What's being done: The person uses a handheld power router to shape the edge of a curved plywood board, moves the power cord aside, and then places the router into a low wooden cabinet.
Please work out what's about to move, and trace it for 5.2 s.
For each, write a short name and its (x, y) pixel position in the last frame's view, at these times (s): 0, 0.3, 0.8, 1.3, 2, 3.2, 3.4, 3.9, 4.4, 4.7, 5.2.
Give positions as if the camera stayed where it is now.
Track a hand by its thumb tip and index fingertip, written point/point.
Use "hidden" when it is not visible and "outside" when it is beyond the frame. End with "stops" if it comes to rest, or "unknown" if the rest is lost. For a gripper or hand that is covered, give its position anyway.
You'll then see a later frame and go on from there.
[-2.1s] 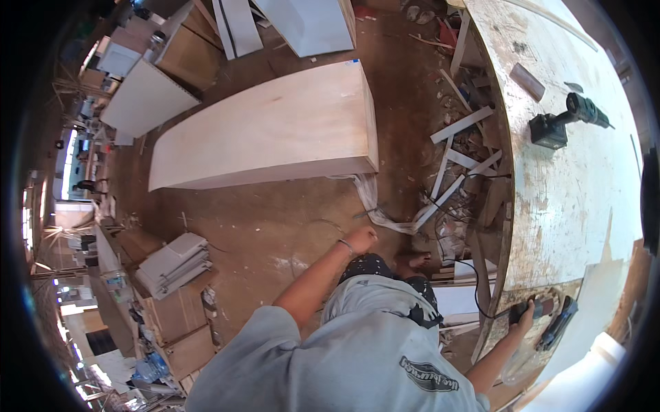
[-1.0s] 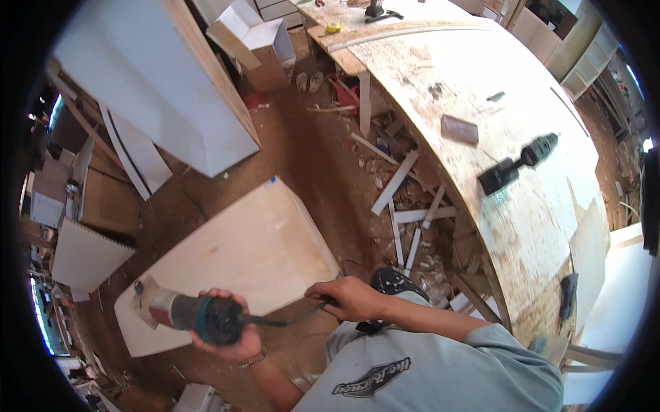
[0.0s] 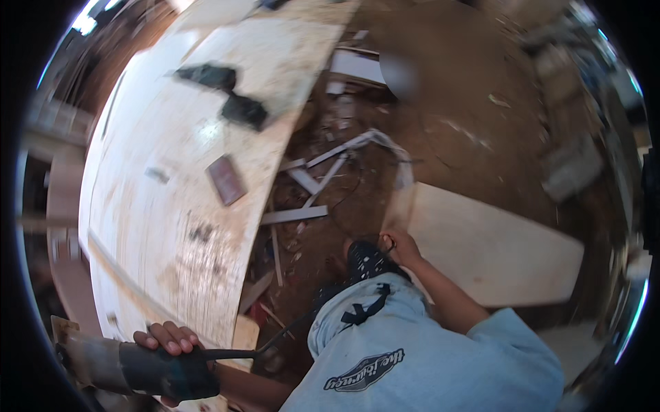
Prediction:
dark trim router with a red band and cord: (139, 366) (264, 337) (550, 333) (571, 341) (576, 325) (502, 396) outside outside outside outside (191, 295)
left hand: (177, 406)/(150, 339) (267, 382)/(289, 303) (539, 359)/(537, 332) (570, 348)/(559, 349) (581, 322)/(572, 331) (514, 392)/(503, 382) outside outside outside outside/(185, 401) (189, 316)/(166, 269)
right hand: (387, 237)/(384, 234) (451, 292)/(441, 287) (483, 359)/(481, 358) (516, 356)/(512, 356) (575, 325)/(583, 322) (503, 373)/(494, 369) (484, 365)/(479, 361) (446, 247)/(452, 241) (321, 225)/(295, 222) (366, 197)/(360, 183) (317, 114)/(316, 112)

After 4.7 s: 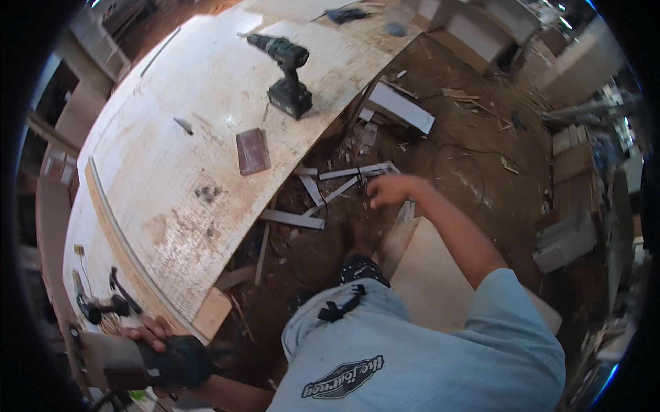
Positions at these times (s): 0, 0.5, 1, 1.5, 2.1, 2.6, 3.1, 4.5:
dark trim router with a red band and cord: (142, 363) (210, 198) (296, 111) (331, 48) (440, 46) (493, 66) (530, 81) (581, 116)
left hand: (170, 396)/(132, 329) (213, 197)/(187, 180) (331, 118)/(270, 103) (353, 66)/(329, 45) (432, 61)/(433, 31) (491, 82)/(491, 66) (535, 86)/(527, 85) (582, 118)/(579, 120)
right hand: (373, 207)/(370, 194) (345, 130)/(344, 128) (370, 170)/(370, 161) (419, 169)/(403, 163) (509, 137)/(509, 133) (522, 102)/(517, 106) (527, 120)/(527, 122) (579, 137)/(578, 137)

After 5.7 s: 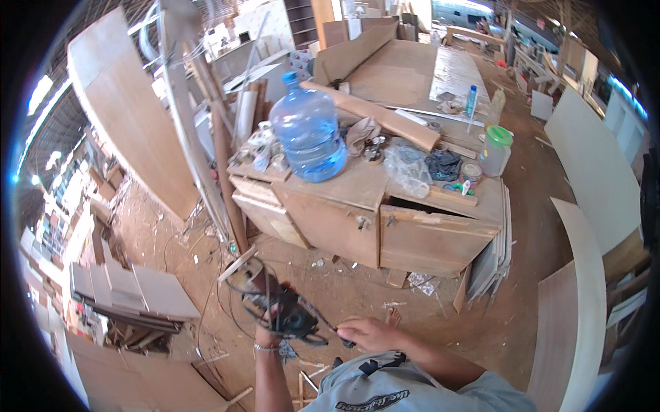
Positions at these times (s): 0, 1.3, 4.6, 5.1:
dark trim router with a red band and cord: (273, 301) (315, 296) (404, 206) (404, 206)
teal and silver trim router with cord: hidden hidden (423, 251) (408, 244)
wooden cabinet door with a white inner face: (431, 242) (477, 299) (475, 289) (475, 289)
left hand: (276, 307)/(281, 290) (331, 283)/(341, 283) unknown
right hand: (341, 329)/(337, 324) (487, 334)/(494, 328) (424, 231)/(426, 225) (404, 252)/(415, 235)

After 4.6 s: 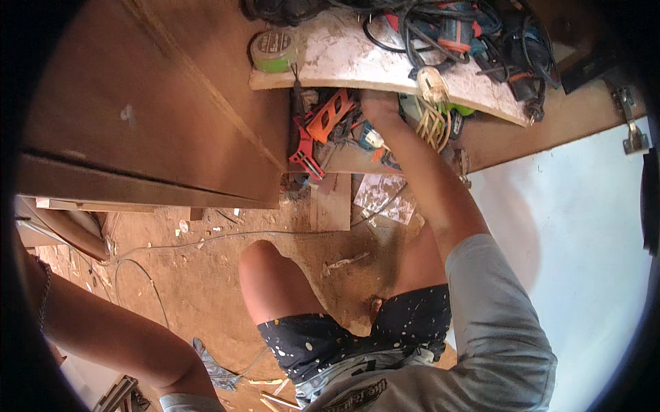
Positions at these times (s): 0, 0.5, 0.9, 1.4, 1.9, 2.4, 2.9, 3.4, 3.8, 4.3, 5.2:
teal and silver trim router with cord: (373, 136) (336, 132) (374, 205) outside hidden hidden hidden hidden hidden hidden hidden
wooden cabinet door with a white inner face: (567, 242) (567, 242) (567, 242) (567, 242) (591, 279) (584, 263) (584, 263) hidden hidden hidden hidden
right hand: (364, 90)/(367, 76) (331, 156)/(348, 101) (368, 242)/(407, 184) outside/(539, 374) unknown

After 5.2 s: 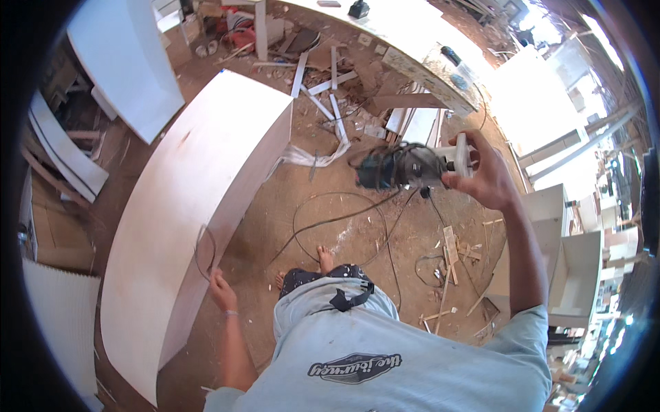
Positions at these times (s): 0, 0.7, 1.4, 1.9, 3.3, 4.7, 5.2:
teal and silver trim router with cord: (412, 166) (403, 213) (449, 186) (403, 193) (493, 158) hidden hidden
left hand: (221, 275)/(219, 270) (349, 212)/(361, 200) (229, 219)/(232, 212) (378, 217)/(341, 153) (191, 282)/(188, 288) unknown
right hand: (450, 180)/(458, 140) (439, 217)/(417, 143) (488, 182)/(490, 124) (491, 179)/(448, 116) (543, 170)/(547, 113) (390, 193)/(396, 199) (481, 151)/(478, 145)

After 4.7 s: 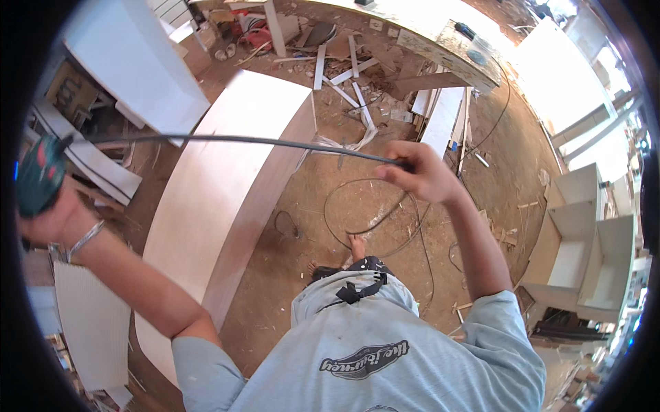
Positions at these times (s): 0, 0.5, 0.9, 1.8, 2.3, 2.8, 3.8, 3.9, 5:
teal and silver trim router with cord: hidden hidden hidden (134, 143) (75, 223) (57, 267) (287, 68) (267, 42) (167, 44)
right hand: (378, 168)/(390, 175) (496, 124)/(492, 118) (562, 138)/(559, 147) (348, 141)/(358, 137) (491, 145)/(494, 150) (472, 161)/(479, 164) (374, 152)/(374, 145) (384, 172)/(386, 170) (485, 124)/(484, 127)

